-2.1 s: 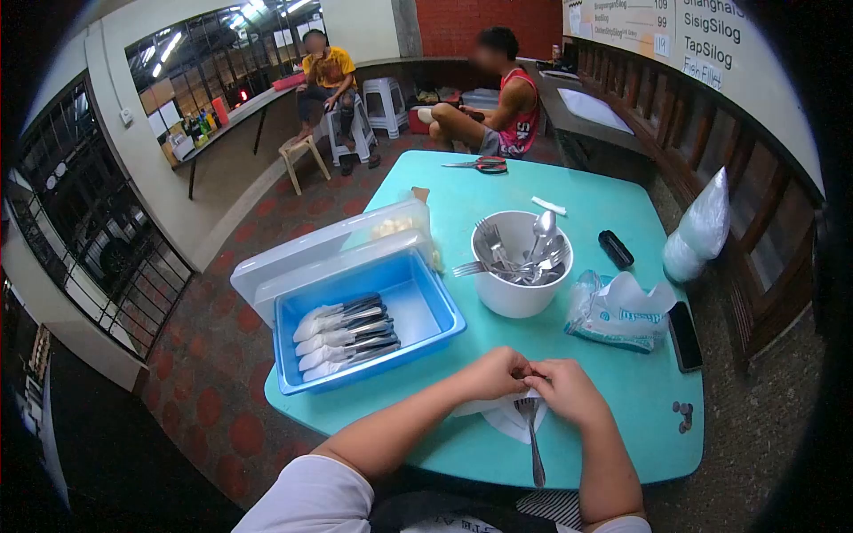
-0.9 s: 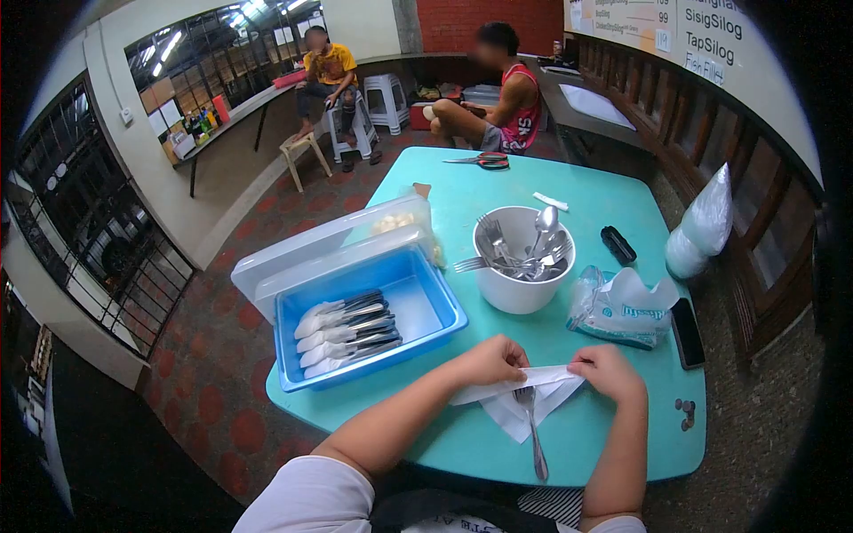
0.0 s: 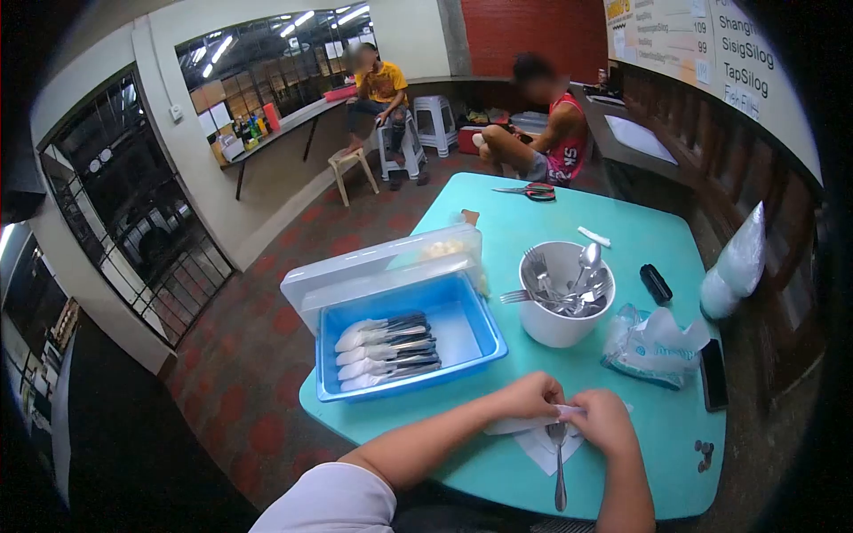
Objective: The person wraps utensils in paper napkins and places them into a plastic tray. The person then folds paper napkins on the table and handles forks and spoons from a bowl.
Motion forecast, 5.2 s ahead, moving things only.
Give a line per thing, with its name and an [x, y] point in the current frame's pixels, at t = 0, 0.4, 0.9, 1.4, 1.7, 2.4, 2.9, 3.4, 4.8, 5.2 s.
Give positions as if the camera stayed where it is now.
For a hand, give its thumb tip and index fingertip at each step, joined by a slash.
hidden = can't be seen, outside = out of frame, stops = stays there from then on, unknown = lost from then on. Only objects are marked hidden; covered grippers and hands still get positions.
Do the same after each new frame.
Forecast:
white paper napkin: [544, 434] [544, 435] [544, 436] [544, 435] [547, 422] [542, 422] [541, 408] [570, 415] [559, 459] [567, 457]
metal fork: [560, 466] [560, 466] [560, 466] [560, 466] [560, 466] [560, 466] [577, 455] [592, 443] [606, 462] [615, 457]
left hand: [558, 417]/[557, 412] [560, 417]/[556, 412] [560, 417]/[556, 411] [557, 414]/[558, 409] [559, 403]/[559, 399] [554, 395]/[560, 393] [548, 383]/[553, 381] [559, 387]/[565, 387] [563, 429]/[550, 433] [564, 432]/[561, 433]
right hand: [563, 422]/[572, 412] [563, 422]/[573, 413] [563, 421]/[574, 413] [563, 418]/[570, 414] [576, 407]/[580, 407] [570, 408]/[571, 407] [558, 425]/[555, 415] [585, 382]/[581, 369] [560, 439]/[565, 444] [568, 438]/[568, 443]

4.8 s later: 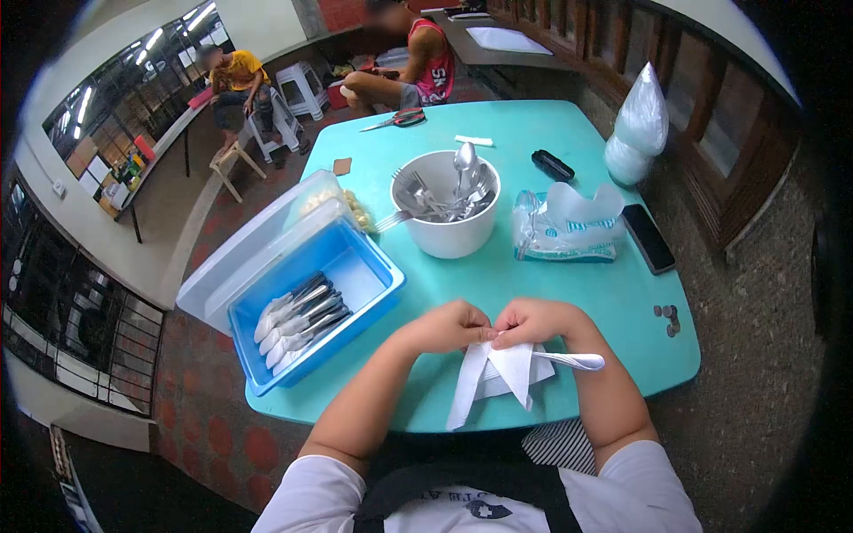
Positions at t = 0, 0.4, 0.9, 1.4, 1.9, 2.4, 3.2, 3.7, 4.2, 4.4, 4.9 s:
white paper napkin: [504, 368] [511, 363] [514, 345] [487, 284] [484, 260] [473, 255] [456, 247] [468, 246] [481, 254] [482, 256] [491, 284]
metal fork: [553, 357] [560, 349] [555, 326] [510, 247] [494, 224] [475, 212] [449, 196] [474, 208] [485, 222] [490, 233] [479, 274]
left hand: [494, 336]/[483, 344] [496, 339]/[496, 341] [494, 328]/[497, 333] [467, 279]/[471, 287] [464, 271]/[470, 278] [447, 261]/[455, 266] [425, 249]/[439, 253] [446, 259]/[447, 260] [460, 267]/[462, 277] [460, 270]/[458, 278] [477, 296]/[470, 296]
right hand: [495, 347]/[505, 351] [502, 344]/[508, 348] [540, 307]/[547, 317] [491, 321]/[487, 305] [475, 308]/[470, 292] [481, 300]/[475, 297] [523, 266]/[523, 255] [454, 319]/[445, 302] [477, 300]/[468, 282] [477, 295]/[470, 280] [488, 297]/[490, 287]

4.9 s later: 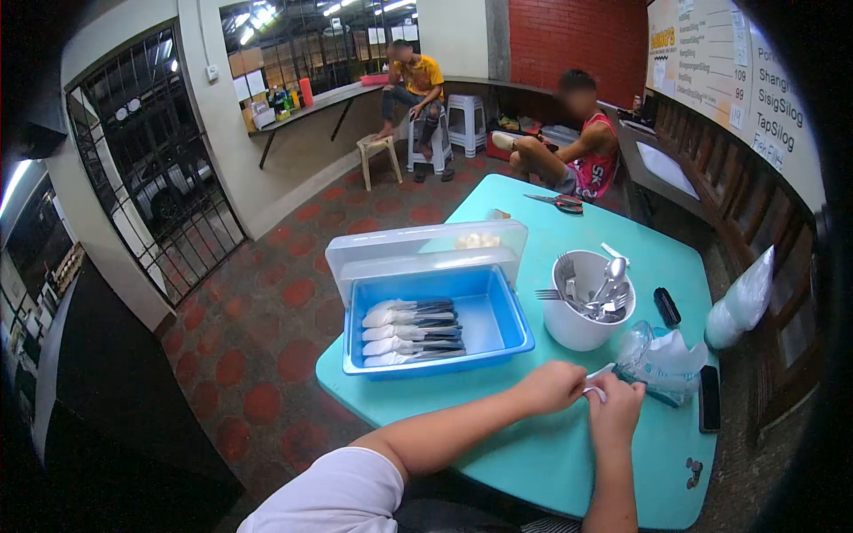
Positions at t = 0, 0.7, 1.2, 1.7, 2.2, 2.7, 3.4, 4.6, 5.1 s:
white paper napkin: [596, 384] [586, 418] [597, 410] [598, 353] [609, 364] [611, 369] [619, 372] [593, 348] [594, 357]
metal fork: [601, 372] [599, 396] [615, 388] [622, 353] [639, 361] [634, 368] [646, 368] [617, 342] [601, 369]
left hand: [579, 388]/[574, 385] [582, 396]/[574, 403] [584, 398]/[576, 398] [580, 358]/[577, 359] [590, 366]/[592, 369] [588, 375]/[585, 374] [591, 379]/[590, 372] [576, 350]/[571, 355] [578, 363]/[571, 367]
right hand: [589, 393]/[595, 386] [585, 404]/[587, 398] [611, 387]/[611, 387] [589, 400]/[585, 407] [579, 381]/[571, 370] [591, 381]/[576, 374] [599, 384]/[585, 372] [645, 370]/[649, 363] [588, 387]/[588, 378]

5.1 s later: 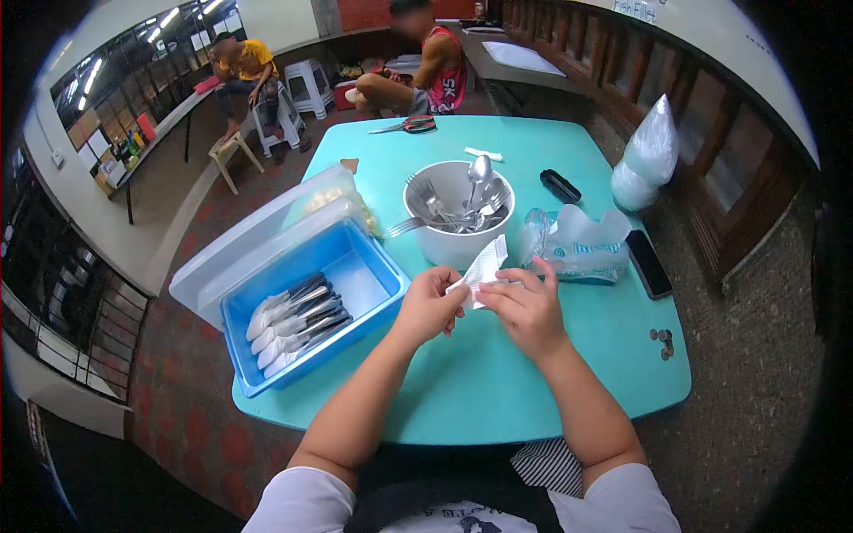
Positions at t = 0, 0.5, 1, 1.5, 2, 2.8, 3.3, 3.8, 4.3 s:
white paper napkin: [484, 273] [472, 313] [481, 318] [484, 324] [483, 309] [467, 341] hidden hidden hidden
metal fork: [498, 282] [487, 316] [518, 351] [502, 359] [513, 350] hidden hidden hidden hidden
left hand: [468, 286]/[464, 292] [469, 316]/[463, 318] [458, 314]/[458, 309] [467, 304]/[472, 298] [469, 299]/[473, 293] [470, 360]/[454, 359] [466, 362]/[466, 351] [487, 321]/[483, 312] [476, 331]/[482, 320]
right hand: [492, 307]/[486, 299] [479, 325]/[488, 314] [482, 314]/[476, 303] [484, 315]/[468, 318] [488, 309]/[477, 323] [472, 340]/[475, 342] [482, 352]/[483, 361] [498, 319]/[499, 319] [494, 326]/[497, 322]

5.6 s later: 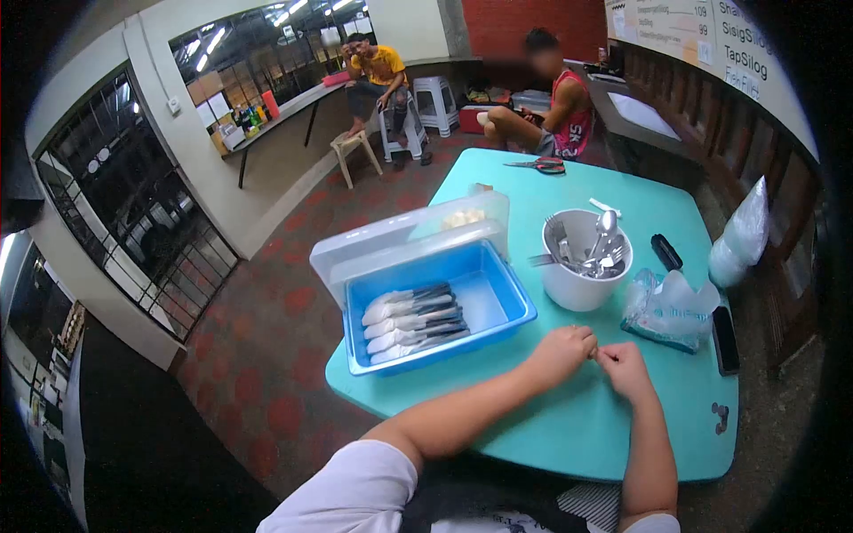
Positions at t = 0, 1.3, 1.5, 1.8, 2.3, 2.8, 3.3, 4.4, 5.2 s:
white paper napkin: hidden hidden hidden hidden hidden [582, 365] [584, 356] [612, 323] [390, 299]
metal fork: hidden hidden hidden hidden hidden hidden hidden [632, 338] [417, 295]
left hand: [583, 360]/[586, 351] [577, 355]/[580, 349] [581, 361]/[587, 353] [595, 370]/[610, 334] [593, 372]/[605, 343] [584, 369]/[591, 350] [578, 358]/[581, 350] [580, 332]/[586, 306] [587, 345]/[593, 336]
right hand: [595, 360]/[595, 361] [588, 359]/[583, 360] [596, 361]/[591, 358] [600, 366]/[595, 361] [593, 378]/[592, 370] [596, 369]/[594, 365] [592, 360]/[592, 359] [625, 338]/[621, 338] [405, 294]/[410, 295]

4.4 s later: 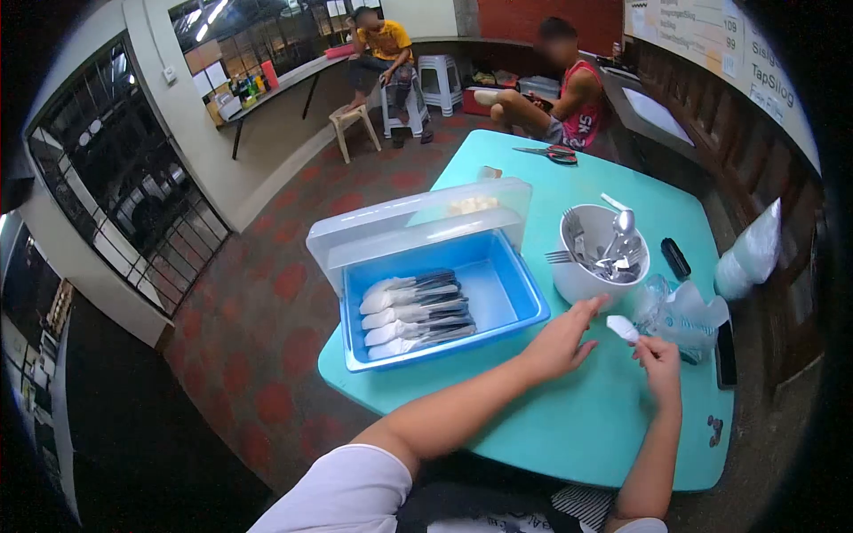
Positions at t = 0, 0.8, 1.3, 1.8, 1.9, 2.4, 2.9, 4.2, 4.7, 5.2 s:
white paper napkin: [622, 328] [391, 286] [382, 292] stops
metal fork: [640, 344] [419, 282] [408, 287] [402, 285] [404, 284] [418, 281] stops
left hand: [595, 337]/[604, 311] [596, 347]/[601, 339] [593, 361]/[595, 353] [592, 360]/[596, 358] [591, 358]/[593, 350] [588, 346]/[589, 343] stops
right hand: [635, 345]/[631, 345] [409, 283]/[413, 284] [398, 289]/[396, 286] [393, 286]/[393, 278] [391, 286]/[389, 276] unknown

